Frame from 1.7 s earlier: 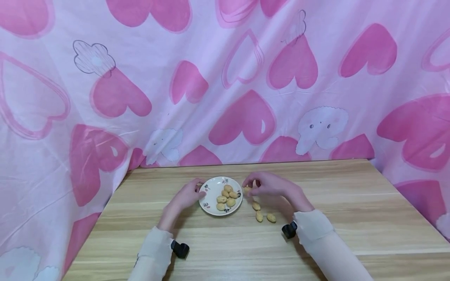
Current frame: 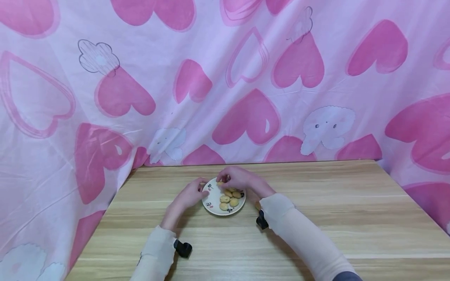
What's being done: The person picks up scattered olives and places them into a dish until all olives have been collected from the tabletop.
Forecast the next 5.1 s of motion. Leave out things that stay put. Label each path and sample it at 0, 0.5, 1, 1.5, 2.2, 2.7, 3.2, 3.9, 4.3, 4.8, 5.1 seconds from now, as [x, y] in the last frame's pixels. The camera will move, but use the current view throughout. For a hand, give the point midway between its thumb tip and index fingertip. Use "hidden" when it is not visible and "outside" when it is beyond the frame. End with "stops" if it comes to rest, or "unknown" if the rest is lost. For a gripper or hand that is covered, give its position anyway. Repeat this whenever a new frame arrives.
yellow olive: [260, 207] [260, 207] [260, 207] [260, 207] [260, 207] [260, 207] [260, 207] [257, 204] [251, 200] [243, 195] [237, 193]
right hand: [219, 186] [218, 185] [226, 185] [230, 188] [242, 196] [250, 201] [256, 206] [256, 206] [252, 201] [243, 197] [236, 194]

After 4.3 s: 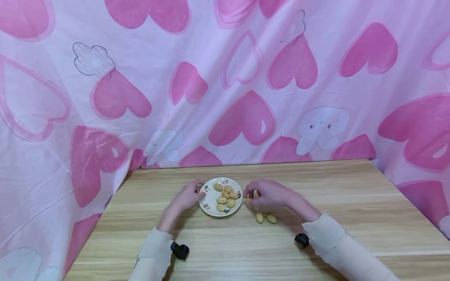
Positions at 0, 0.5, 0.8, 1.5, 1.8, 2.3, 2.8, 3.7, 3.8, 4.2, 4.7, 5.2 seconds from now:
yellow olive: [247, 201] [240, 196] [233, 194] [221, 190] [218, 191] stops
right hand: [248, 202] [239, 197] [233, 195] [219, 191] [216, 192] [212, 195] [216, 193] [236, 201] [237, 202] [245, 205] [252, 215] [259, 223]

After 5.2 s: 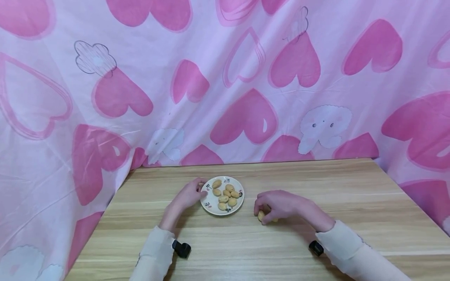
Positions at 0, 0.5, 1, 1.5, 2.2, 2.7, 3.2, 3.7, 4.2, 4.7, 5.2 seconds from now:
yellow olive: [261, 215] [253, 211] [245, 208] [237, 205] [221, 200] [215, 200] stops
right hand: [260, 222] [253, 217] [245, 212] [236, 207] [221, 202] [213, 203] [211, 203] [219, 199] [233, 200] [246, 201] [255, 205]

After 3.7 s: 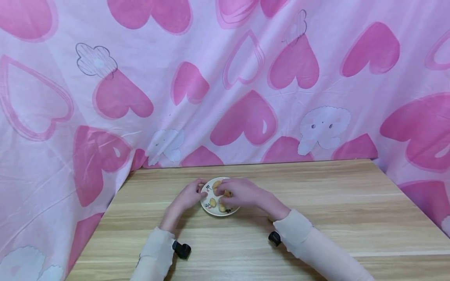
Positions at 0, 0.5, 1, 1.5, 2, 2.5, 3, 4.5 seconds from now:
yellow olive: [273, 219] [273, 219] [273, 219] [273, 219] [273, 219] [273, 219] [273, 218] [253, 200]
right hand: [219, 200] [233, 201] [246, 202] [255, 206] [264, 212] [269, 214] [271, 217] [256, 202]

